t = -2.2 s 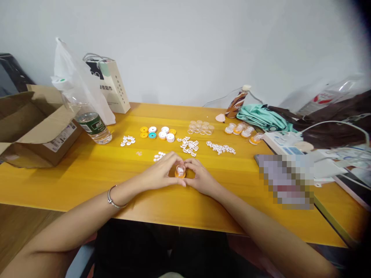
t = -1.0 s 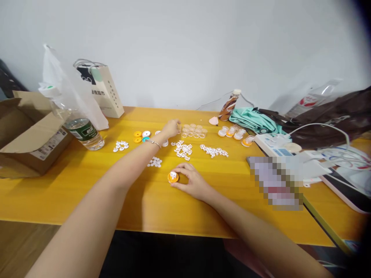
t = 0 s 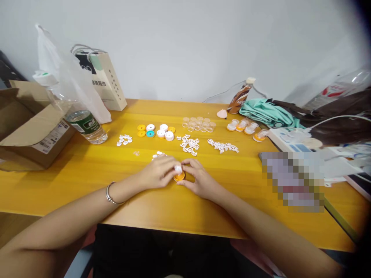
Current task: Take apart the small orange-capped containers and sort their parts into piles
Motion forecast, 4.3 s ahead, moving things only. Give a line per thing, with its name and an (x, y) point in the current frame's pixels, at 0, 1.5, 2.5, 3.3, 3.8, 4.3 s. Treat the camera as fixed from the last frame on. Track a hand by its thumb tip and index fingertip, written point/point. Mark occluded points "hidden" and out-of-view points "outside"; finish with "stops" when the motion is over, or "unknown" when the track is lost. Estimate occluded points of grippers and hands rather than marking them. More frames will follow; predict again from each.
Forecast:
white perforated plastic plate: (178, 168) (179, 165) (183, 171) (180, 167) (188, 146) hidden
white perforated plastic frame: (178, 169) (178, 166) (182, 172) (176, 160) (170, 152) (173, 156)
small white gear holder: hidden hidden hidden (176, 161) (169, 153) (173, 156)
left hand: (177, 169)/(180, 168) (178, 171)/(183, 159) (176, 174)/(185, 168) (178, 165)/(180, 158) (170, 154)/(173, 151) (171, 157)/(172, 152)
right hand: (177, 183)/(175, 173) (184, 167)/(181, 165) (182, 171)/(179, 170) (182, 172)/(178, 169) (189, 146)/(187, 147) (178, 158)/(173, 154)

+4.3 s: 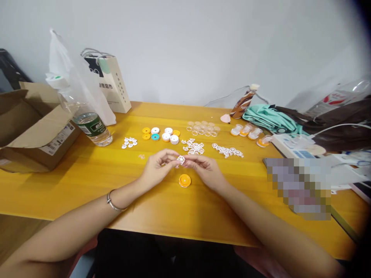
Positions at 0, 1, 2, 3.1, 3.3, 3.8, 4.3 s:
white perforated plastic frame: (181, 160) (183, 167) (186, 164) (199, 153) (192, 144) hidden hidden
small white gear holder: (180, 161) (182, 167) (181, 163) (173, 152) (176, 156) (179, 158) (184, 159)
left hand: (179, 162)/(179, 156) (179, 169)/(184, 164) (183, 168)/(183, 160) (176, 156)/(176, 153) (179, 160)/(178, 156) (181, 163)/(182, 159) (181, 163)/(183, 159)
right hand: (186, 163)/(181, 158) (183, 166)/(181, 165) (190, 163)/(188, 158) (199, 153)/(198, 154) (192, 147)/(189, 147) (191, 147)/(187, 143) (188, 156)/(187, 156)

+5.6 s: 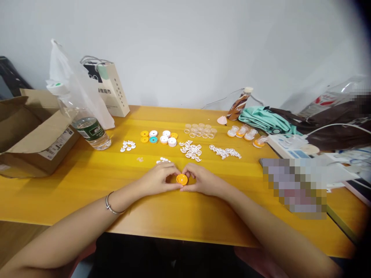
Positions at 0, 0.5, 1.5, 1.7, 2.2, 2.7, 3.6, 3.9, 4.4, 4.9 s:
orange round cap: (182, 179) (172, 144) (173, 134) stops
small white gear: hidden hidden hidden hidden (180, 178) (180, 177) (164, 160) hidden hidden hidden
small white gear: hidden hidden hidden hidden hidden hidden hidden (181, 175) (182, 175) (165, 160)
left hand: (183, 187)/(182, 179) (173, 148)/(172, 141) (181, 164)/(184, 163) (182, 183)/(182, 180) (183, 178)/(182, 178) (180, 178)/(179, 180) (166, 161)/(164, 162) (179, 176)/(184, 177) (181, 175)/(184, 177) (164, 159)/(164, 160)
right hand: (181, 190)/(184, 179) (184, 185)/(185, 178) (185, 186)/(186, 177) (184, 184)/(187, 177) (183, 185)/(186, 178) (183, 184)/(185, 177) (184, 184)/(185, 177) (184, 183)/(185, 177) (186, 184)/(185, 178) (186, 184)/(183, 177)

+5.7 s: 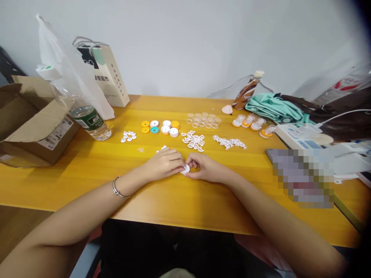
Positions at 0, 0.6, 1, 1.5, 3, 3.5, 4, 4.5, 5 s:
white round base: (185, 168) (186, 166) (186, 167) (186, 167) (188, 161) (177, 148) (145, 129) stops
left hand: (184, 169)/(184, 167) (185, 168)/(184, 167) (186, 168)/(183, 167) (185, 165)/(183, 165) (170, 152)/(174, 149) (170, 152)/(174, 152) (143, 129)/(144, 132) (143, 130)/(145, 131) (174, 159)/(178, 154)
right hand: (186, 174)/(188, 168) (186, 172)/(189, 167) (186, 172)/(188, 167) (187, 172)/(188, 167) (188, 167)/(189, 161) (189, 161)/(186, 153) (189, 158)/(188, 156) (189, 157)/(188, 157) (257, 124)/(269, 113)

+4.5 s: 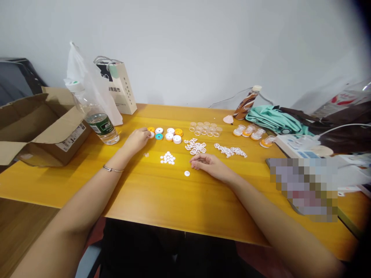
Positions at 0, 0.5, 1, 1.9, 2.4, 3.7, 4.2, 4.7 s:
small white spindle disc: (187, 174) (187, 174) (187, 174) (141, 140) (135, 139) hidden hidden hidden
small orange-capped container: (267, 142) (266, 139) (265, 139) (188, 171) (194, 173) (186, 193) (188, 215) (186, 219)
clear dome lid: (270, 139) (268, 136) (267, 137) (190, 169) (195, 171) (186, 191) (188, 216) (188, 219)
left hand: (149, 136)/(151, 137) (177, 165)/(181, 159) (184, 177)/(193, 176) (141, 137)/(145, 137) (135, 140)/(137, 137) (189, 198)/(187, 192) (189, 213)/(188, 199) (188, 216)/(186, 198)
right hand: (191, 163)/(190, 163) (257, 134)/(267, 124) (256, 142)/(260, 134) (189, 173)/(183, 168) (190, 178)/(187, 170) (178, 194)/(192, 188) (179, 202)/(195, 206) (181, 207)/(185, 200)

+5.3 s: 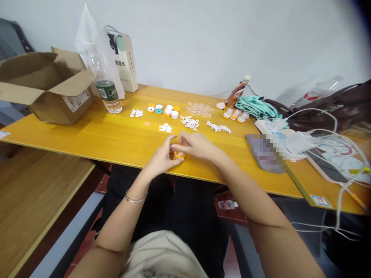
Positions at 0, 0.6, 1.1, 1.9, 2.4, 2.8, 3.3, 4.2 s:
clear dome lid: (180, 151) (179, 150) (181, 149) (181, 149) (181, 149) (181, 148) (205, 121) (214, 112)
left hand: (182, 160)/(179, 138) (183, 159)/(180, 137) (182, 158)/(179, 137) (182, 159)/(181, 145) (179, 157)/(180, 151) stops
right hand: (177, 148)/(182, 143) (177, 148)/(182, 145) (175, 156)/(177, 141) (175, 154)/(181, 144) (177, 157)/(178, 147) (175, 152)/(179, 142) (202, 123)/(205, 116) (214, 116)/(217, 109)

